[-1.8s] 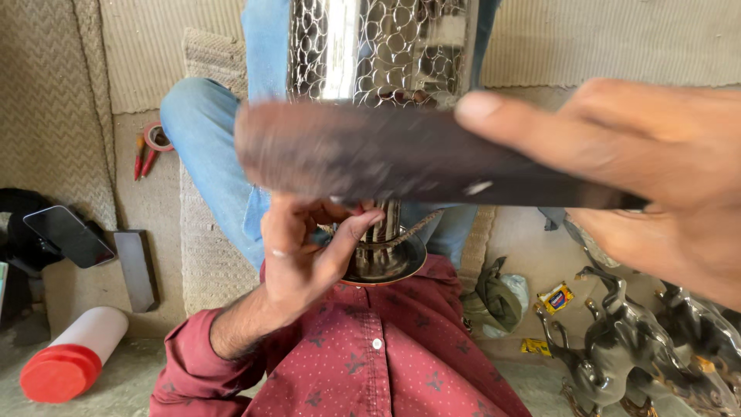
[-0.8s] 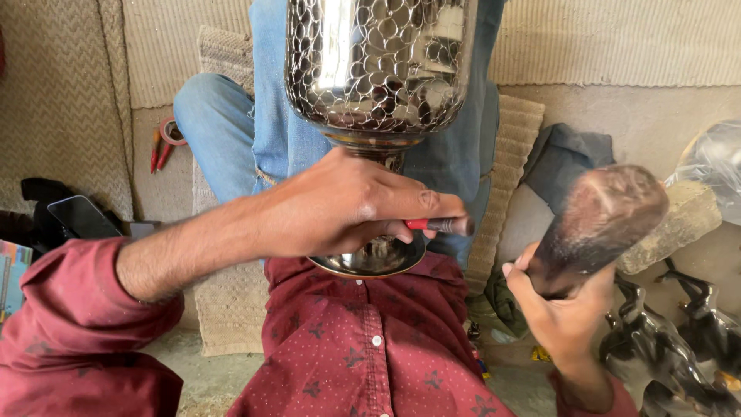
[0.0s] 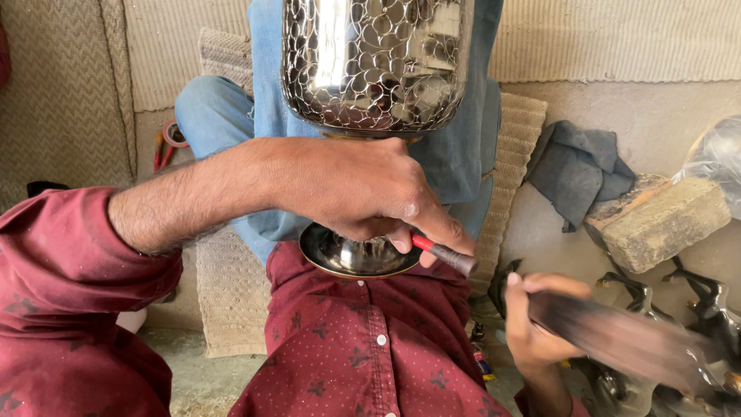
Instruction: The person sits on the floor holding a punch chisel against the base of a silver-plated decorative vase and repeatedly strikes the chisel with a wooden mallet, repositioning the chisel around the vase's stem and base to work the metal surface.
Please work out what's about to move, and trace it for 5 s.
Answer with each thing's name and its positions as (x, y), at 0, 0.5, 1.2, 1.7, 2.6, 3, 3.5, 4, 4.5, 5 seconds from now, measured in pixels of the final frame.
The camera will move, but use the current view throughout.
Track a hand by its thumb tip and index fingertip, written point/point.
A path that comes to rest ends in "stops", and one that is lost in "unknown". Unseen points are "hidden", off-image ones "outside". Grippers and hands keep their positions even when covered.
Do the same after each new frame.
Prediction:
dark wooden mallet stick: (614, 336) (508, 260) (537, 185) (729, 24) (568, 195) (567, 255) (606, 301) (571, 231) (502, 171) (595, 55)
metal punch chisel with red band: (440, 251) (434, 240) (377, 155) (355, 159) (455, 195) (454, 220) (455, 233) (461, 201) (413, 173) (358, 159)
left hand: (409, 258)/(486, 256) (385, 239)/(465, 229) (388, 186)/(377, 129) (380, 182)/(349, 132) (406, 215)/(484, 170) (419, 230)/(494, 200) (425, 245)/(505, 236) (400, 207)/(492, 179) (385, 185)/(429, 142) (375, 175)/(348, 129)
right hand: (514, 279)/(556, 282) (511, 265)/(553, 270) (472, 224)/(501, 214) (571, 158)/(702, 18) (512, 244)/(556, 209) (494, 262)/(523, 249) (499, 268)/(582, 275) (495, 251)/(557, 235) (525, 219)/(562, 151) (573, 166)/(640, 61)

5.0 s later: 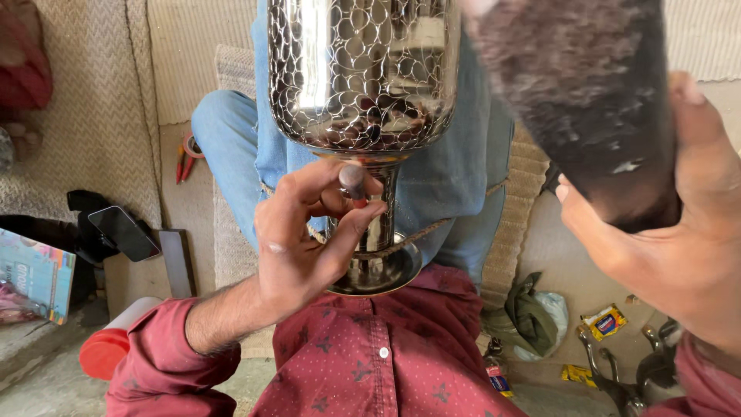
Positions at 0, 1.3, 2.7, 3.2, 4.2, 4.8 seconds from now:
dark wooden mallet stick: (585, 93) (607, 87) (521, 221) (611, 280) (508, 155) (477, 107)
metal punch chisel with red band: (355, 190) (395, 175) (463, 194) (468, 235) (418, 176) (341, 172)
left hand: (374, 204)/(344, 164) (394, 192)/(397, 158) (395, 216)/(478, 178) (408, 220)/(490, 214) (379, 196)/(423, 153) (364, 187)/(322, 146)
right hand: (570, 197)/(622, 106) (604, 181)/(620, 110) (502, 258)/(550, 218) (507, 268)/(597, 266) (538, 202)/(599, 137) (574, 164)/(567, 86)

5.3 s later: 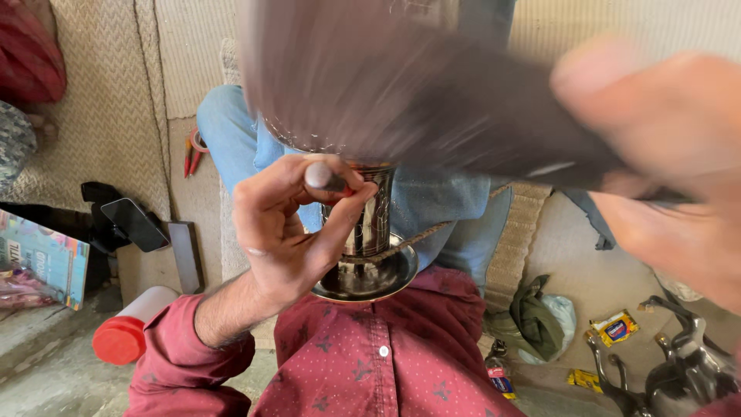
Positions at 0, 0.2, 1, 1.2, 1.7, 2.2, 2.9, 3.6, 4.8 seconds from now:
dark wooden mallet stick: (457, 104) (479, 93) (594, 119) (601, 140) (531, 198) (534, 224) (567, 248) (649, 122) (696, 104)
metal punch chisel with red band: (333, 183) (361, 167) (440, 161) (447, 177) (453, 190) (472, 222) (464, 218) (415, 166) (350, 165)
left hand: (361, 194)/(321, 171) (371, 184)/(344, 164) (382, 194)/(444, 130) (384, 202)/(456, 145) (378, 206)/(464, 161) (414, 214)/(490, 195) (389, 211)/(478, 190) (363, 186)/(419, 141) (367, 172)/(333, 134)
right hand: (592, 183)/(539, 106) (613, 187)/(551, 107) (551, 211)/(592, 136) (535, 222)/(588, 167) (527, 242)/(613, 195) (490, 259)/(540, 224) (502, 253)/(579, 243) (559, 203)/(653, 121) (582, 195)/(614, 89)

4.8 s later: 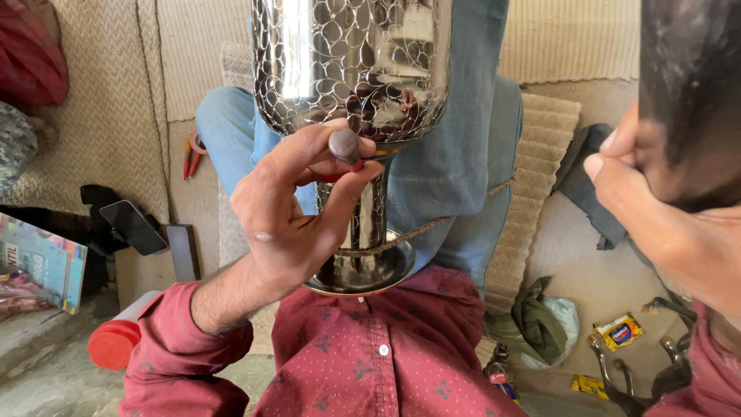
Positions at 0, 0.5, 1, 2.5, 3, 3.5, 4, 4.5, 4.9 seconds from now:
dark wooden mallet stick: (692, 87) (620, 88) (528, 129) (614, 264) (534, 185) (650, 129) (533, 106) (487, 156) (520, 105)
metal punch chisel with red band: (350, 155) (417, 143) (431, 140) (467, 207) (458, 173) (435, 156) (336, 161) (345, 172) (353, 181)
left hand: (367, 163)/(333, 123) (396, 166)/(414, 119) (388, 165)/(431, 115) (399, 202)/(481, 172) (390, 196)/(458, 139) (362, 191)/(428, 131) (358, 170)/(316, 146) (358, 167)/(349, 146) (362, 165)/(337, 153)
right hand: (582, 184)/(610, 73) (600, 182)/(646, 96) (573, 197)/(597, 142) (512, 250)/(620, 250) (519, 229)/(614, 182) (553, 207)/(651, 137) (605, 188)/(607, 118) (647, 209)/(573, 135) (623, 183)/(614, 122)

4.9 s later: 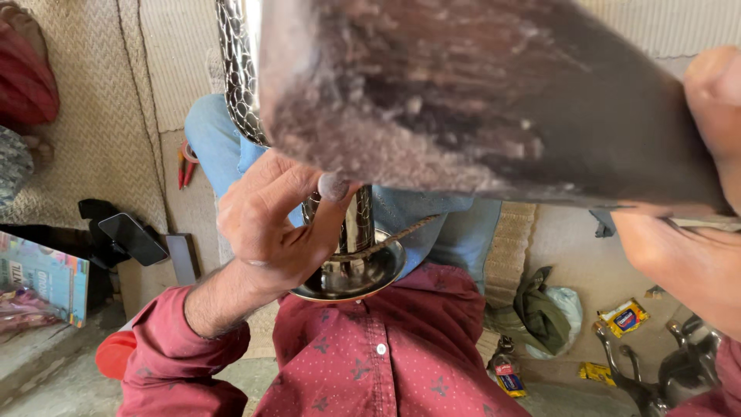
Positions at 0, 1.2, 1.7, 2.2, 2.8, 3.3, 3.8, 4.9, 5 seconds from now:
dark wooden mallet stick: (492, 104) (546, 140) (484, 190) (574, 228) (486, 163) (420, 159) (399, 231) (535, 327) (552, 294)
metal punch chisel with red band: (332, 189) (416, 170) (427, 199) (402, 196) (366, 188) (318, 190) (198, 257) (329, 229) (346, 220)
silver-plated patterned vase: (330, 110) (330, 110) (330, 110) (330, 110) (330, 110) (330, 110) (291, 143) (331, 137) (331, 137)
left hand: (342, 173)/(313, 164) (360, 200)/(408, 151) (359, 215)/(416, 170) (337, 214)/(395, 175) (329, 205)/(355, 174) (307, 204)/(300, 178) (235, 241)/(181, 241) (321, 232)/(321, 214) (338, 231)/(346, 208)
right hand: (599, 176)/(582, 118) (509, 206)/(549, 149) (478, 237)/(516, 189) (502, 226)/(565, 189) (494, 212)/(534, 164) (467, 208)/(469, 133) (354, 289)/(383, 230) (411, 290)/(484, 254) (432, 285)/(497, 250)

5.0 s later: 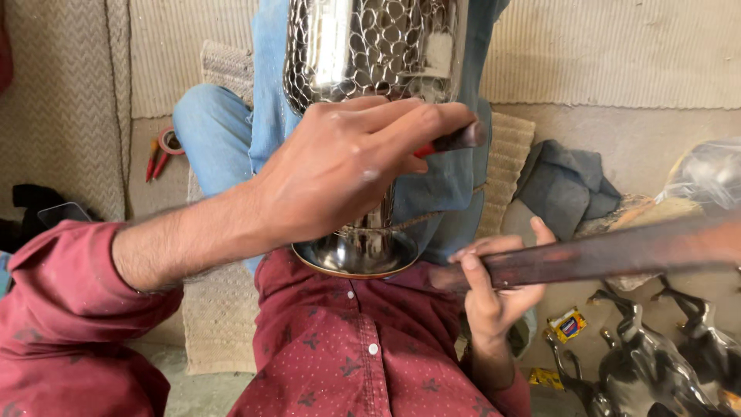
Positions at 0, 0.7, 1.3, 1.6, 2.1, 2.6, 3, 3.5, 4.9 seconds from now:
dark wooden mallet stick: (602, 255) (623, 258) (572, 194) (567, 195) (589, 243) (581, 252) (590, 193) (672, 95) (400, 39)
metal punch chisel with red band: (446, 141) (496, 159) (492, 168) (486, 175) (467, 205) (460, 205) (468, 169) (419, 125) (354, 111)
left hand: (421, 162)/(461, 120) (421, 169)/(508, 125) (426, 167)/(505, 133) (435, 171)/(501, 144) (424, 189)/(483, 186) (416, 184)/(473, 180) (403, 169)/(471, 135) (386, 147)/(425, 98) (372, 130)/(347, 93)
right hand: (471, 255)/(539, 218) (539, 260)/(640, 255) (503, 234)/(586, 207) (493, 240)/(574, 211) (493, 238)/(579, 242) (499, 237)/(559, 238) (527, 225)/(601, 208) (595, 181)/(671, 128) (598, 129)/(483, 12)

